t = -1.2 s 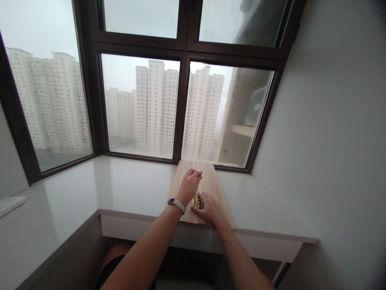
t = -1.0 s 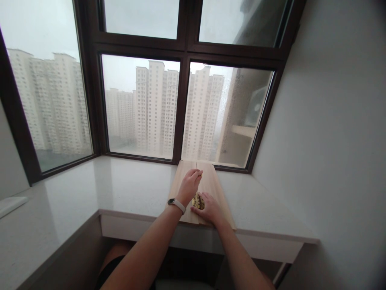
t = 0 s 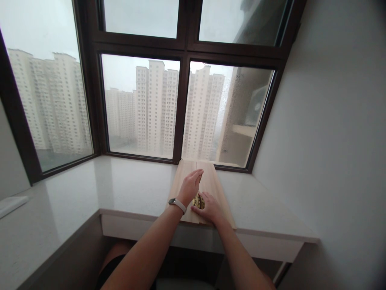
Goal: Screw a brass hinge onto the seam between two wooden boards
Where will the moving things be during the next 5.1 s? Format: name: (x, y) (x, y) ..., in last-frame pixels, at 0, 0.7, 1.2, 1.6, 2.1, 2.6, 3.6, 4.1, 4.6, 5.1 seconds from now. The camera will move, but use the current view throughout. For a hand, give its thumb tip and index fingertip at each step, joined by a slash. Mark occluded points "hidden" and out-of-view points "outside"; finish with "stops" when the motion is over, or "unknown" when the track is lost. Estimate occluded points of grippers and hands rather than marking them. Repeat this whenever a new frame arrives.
yellow and black screwdriver: (199, 183) (199, 182) (200, 182) (200, 181) (199, 182) (199, 182) (198, 178) (200, 179) (200, 179) (209, 180)
left hand: (201, 176)/(206, 173) (202, 176)/(207, 173) (203, 177)/(206, 174) (202, 176)/(207, 173) (201, 176)/(206, 173) (202, 177)/(204, 174) (203, 175)/(201, 174) (191, 185)/(193, 182) (196, 192)/(198, 193) (194, 188)/(196, 186)
right hand: (194, 207)/(198, 193) (193, 207)/(199, 193) (193, 207)/(198, 193) (194, 207)/(198, 193) (194, 208)/(198, 193) (194, 207)/(199, 193) (199, 181)/(201, 173) (200, 178)/(200, 173) (201, 178)/(199, 173) (212, 178)/(211, 174)

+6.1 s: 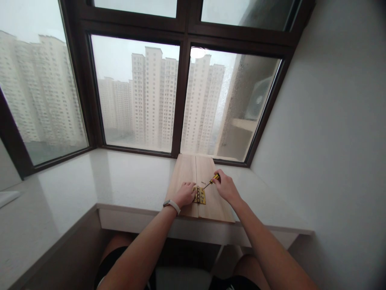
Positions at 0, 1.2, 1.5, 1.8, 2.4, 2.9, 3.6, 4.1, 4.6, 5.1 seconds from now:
left hand: (197, 190)/(198, 185) (204, 205)/(199, 186) stops
right hand: (215, 179)/(214, 175) (213, 174)/(216, 173) (207, 176)/(210, 174) (205, 173)/(210, 171) (205, 174)/(209, 171) (204, 176)/(207, 173) (206, 177)/(206, 173) (202, 176)/(206, 171) (206, 179)/(205, 174) (203, 175)/(209, 171)

